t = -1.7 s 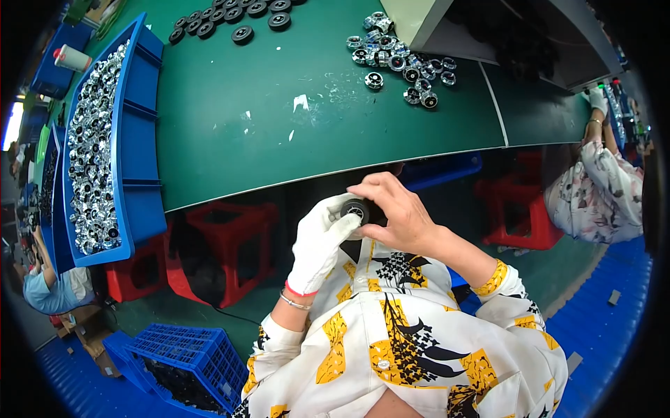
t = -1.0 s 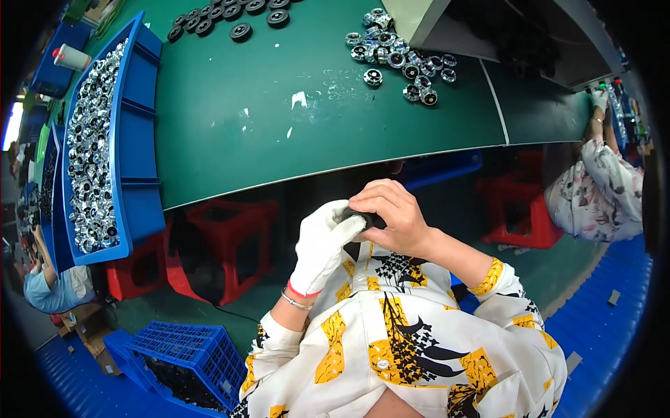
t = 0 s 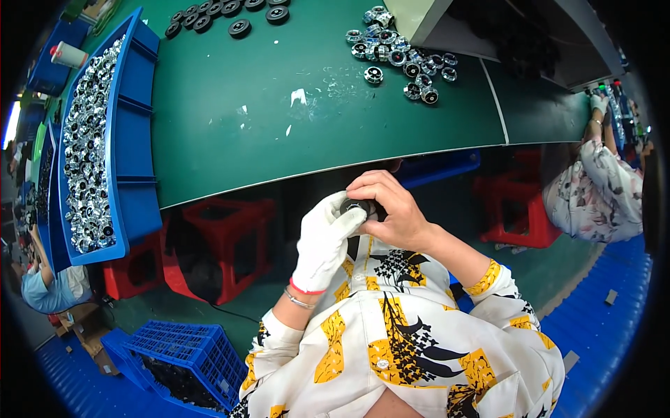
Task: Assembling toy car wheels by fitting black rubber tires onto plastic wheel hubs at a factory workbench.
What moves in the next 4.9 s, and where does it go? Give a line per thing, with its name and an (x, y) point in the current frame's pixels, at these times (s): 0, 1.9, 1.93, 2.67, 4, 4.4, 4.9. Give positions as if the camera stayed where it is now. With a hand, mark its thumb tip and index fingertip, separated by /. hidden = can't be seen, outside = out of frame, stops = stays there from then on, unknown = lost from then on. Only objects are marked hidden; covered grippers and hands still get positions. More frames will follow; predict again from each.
black toy wheel with chrome hub: (357, 209) (352, 211) (352, 211) (349, 205) outside stops
left hand: (361, 214)/(359, 194) (362, 233)/(338, 183) (362, 233)/(338, 183) (359, 228)/(337, 179) (260, 156)/(239, 133) (233, 147)/(229, 138) (234, 136)/(240, 148)
right hand: (356, 226)/(353, 196) (374, 217)/(364, 196) (374, 217)/(363, 196) (370, 211)/(359, 191) (330, 8)/(324, 0) (453, 36)/(451, 30) outside

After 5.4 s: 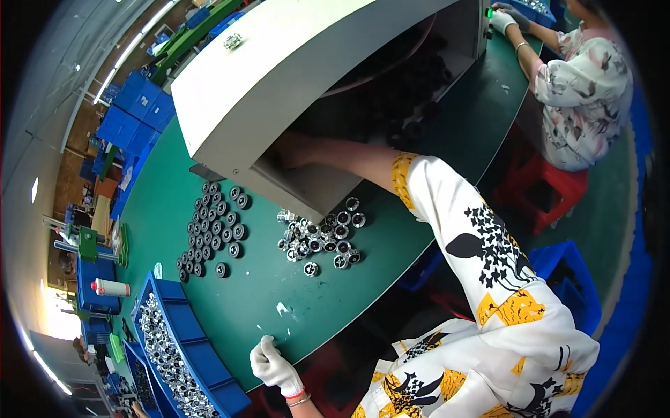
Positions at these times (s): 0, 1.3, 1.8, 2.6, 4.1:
handful of black rubber tires: hidden (309, 309) (308, 310) (308, 311) (297, 319)
left hand: (265, 339)/(272, 342) (329, 314)/(285, 294) (327, 318)/(286, 297) (326, 319)/(286, 298) (310, 330)/(274, 304)
right hand: (274, 157)/(263, 148) (326, 134)/(324, 113) (270, 128)/(264, 98) (280, 126)/(289, 94) (484, 35)/(482, 39)

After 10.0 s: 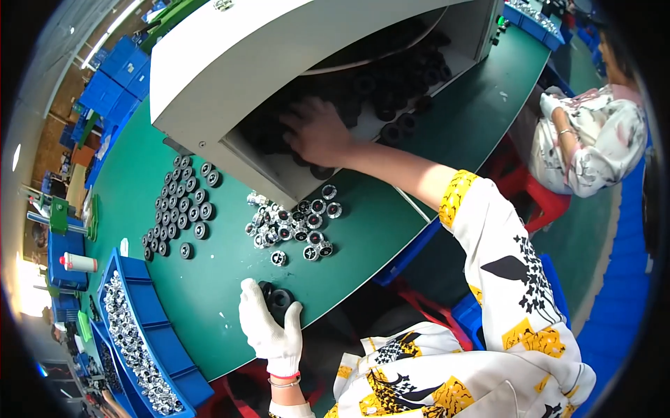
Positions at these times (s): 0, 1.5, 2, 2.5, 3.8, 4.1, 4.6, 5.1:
handful of black rubber tires: hidden hidden (437, 64) (466, 92) (448, 92) (447, 79) (430, 81) (448, 89)
left hand: (295, 308)/(252, 284) (283, 321)/(248, 289) stops
right hand: (289, 140)/(284, 116) (427, 48)/(419, 37) (424, 62)/(423, 40) (480, 74)/(467, 59) (443, 99)/(446, 77) (440, 62)/(445, 53) (426, 81)/(425, 64) (443, 107)/(451, 73)

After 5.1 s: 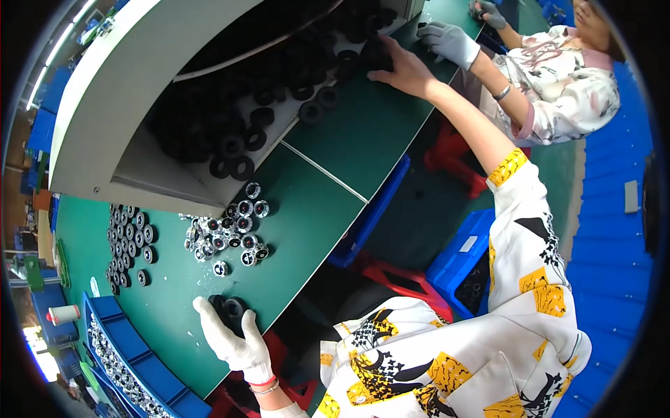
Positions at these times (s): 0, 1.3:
handful of black rubber tires: (377, 55) (320, 101)
right hand: (372, 76)/(380, 38) (320, 116)/(316, 85)

